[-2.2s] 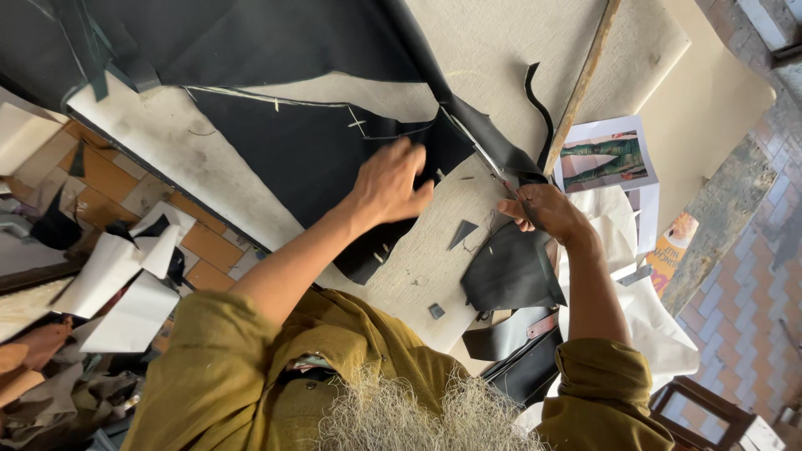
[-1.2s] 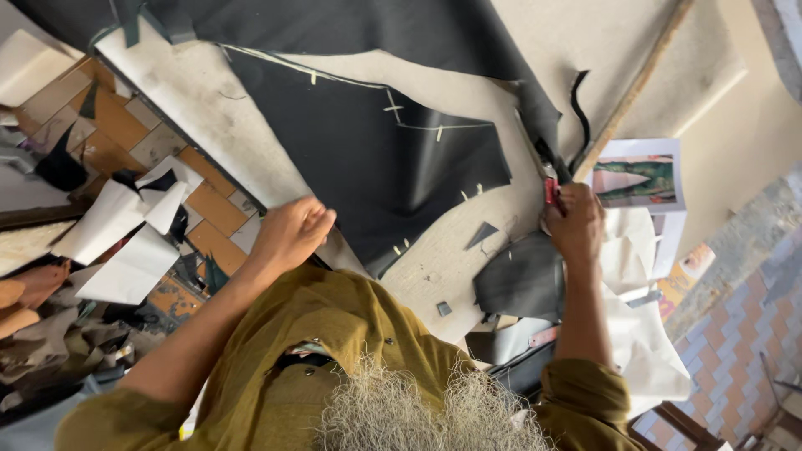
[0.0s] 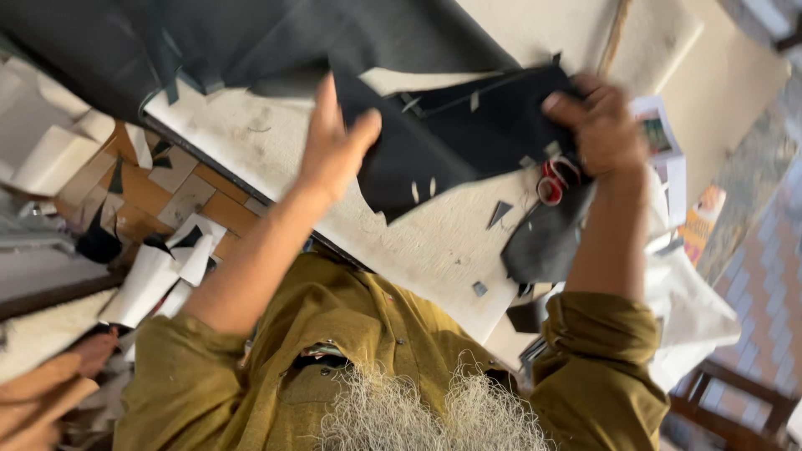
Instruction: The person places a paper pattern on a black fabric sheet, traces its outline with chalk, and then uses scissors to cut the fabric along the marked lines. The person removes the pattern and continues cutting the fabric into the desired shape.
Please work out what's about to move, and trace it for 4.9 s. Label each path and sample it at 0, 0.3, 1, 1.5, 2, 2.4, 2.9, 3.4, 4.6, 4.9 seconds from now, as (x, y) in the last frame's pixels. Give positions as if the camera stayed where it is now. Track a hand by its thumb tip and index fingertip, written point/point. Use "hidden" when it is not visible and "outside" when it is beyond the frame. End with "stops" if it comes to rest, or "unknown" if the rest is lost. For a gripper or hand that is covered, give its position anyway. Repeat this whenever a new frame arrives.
chalk-marked black fabric panel: (445, 135) (508, 95) (387, 161) (393, 173) (396, 172) (396, 177) (389, 178) (394, 176) (388, 169) (389, 162)
left hand: (376, 119)/(357, 70) (402, 42)/outside (322, 152)/(325, 134) (331, 160)/(323, 160) (332, 161)/(327, 167) (334, 159)/(331, 162) (330, 159)/(321, 156) (329, 162)/(319, 158) (317, 164)/(308, 157) (320, 163)/(310, 158)
right hand: (547, 104)/(558, 85) (637, 159)/(652, 141) (461, 253)/(473, 243) (445, 271)/(453, 288) (448, 273)/(450, 279) (449, 267)/(461, 279) (449, 267)/(461, 275) (446, 267)/(461, 278) (438, 269)/(454, 273) (441, 268)/(455, 272)

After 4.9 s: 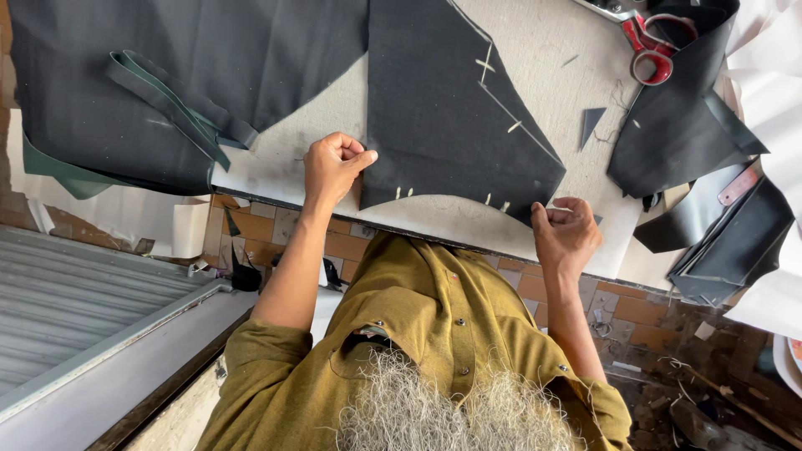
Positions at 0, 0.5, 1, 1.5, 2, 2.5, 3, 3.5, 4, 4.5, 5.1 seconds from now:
red-handled scissors: (633, 29) (633, 29) (633, 29) (633, 29) (660, 26) (663, 135) (598, 146) (583, 155) (555, 132) (528, 101) (516, 108)
chalk-marked black fabric panel: (439, 119) (443, 120) (449, 124) (462, 126) (433, 128) (432, 131) stops
left hand: (373, 154)/(363, 153) (375, 156)/(365, 155) (416, 79)/(405, 50) (443, 112)/(430, 72) (533, 196)/(534, 182) (535, 197)/(538, 185) (540, 197)/(541, 188) (541, 198)/(542, 187) (542, 197)/(541, 188) (541, 202)/(539, 192) (541, 203)/(540, 191)
right hand: (538, 206)/(556, 204) (540, 205)/(559, 204) (540, 205)/(558, 204) (637, 131)/(648, 128) (636, 64)/(653, 43) (689, 198)/(676, 227) (616, 228)/(632, 235) (607, 232)/(633, 247) (574, 213)/(601, 222) (560, 182)/(590, 197) (553, 183)/(590, 193)

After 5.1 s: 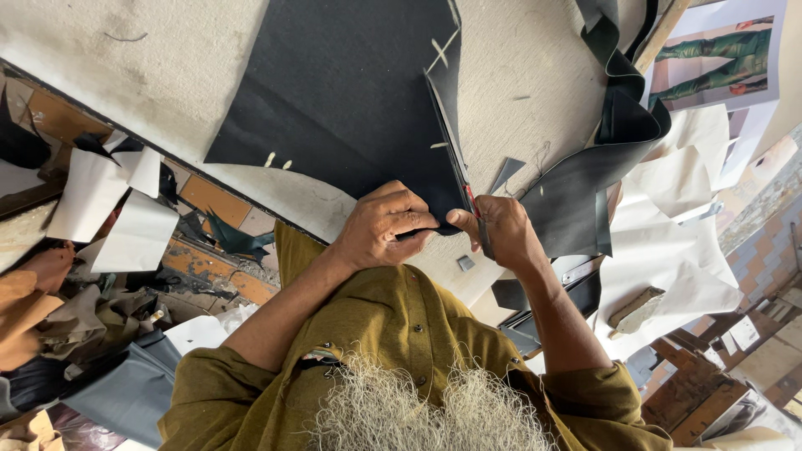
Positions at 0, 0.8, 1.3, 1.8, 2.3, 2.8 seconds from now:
red-handled scissors: (465, 185) (409, 171) (401, 142) (392, 132) (431, 147) (494, 215)
chalk-marked black fabric panel: (345, 100) (355, 24) (361, 39) (356, 42) (360, 26) (357, 37)
pointed black fabric offcut: hidden (452, 122) (452, 122) (452, 122) (467, 137) hidden
left hand: (429, 234)/(434, 223) (261, 91)/(271, 84) (262, 102)/(277, 93) (260, 111)/(278, 103) (261, 108)/(273, 99) (394, 121)/(379, 120)
right hand: (449, 216)/(477, 237) (406, 202)/(388, 231) (372, 163)/(363, 205) (367, 146)/(350, 189) (420, 173)/(396, 195) (472, 233)/(457, 253)

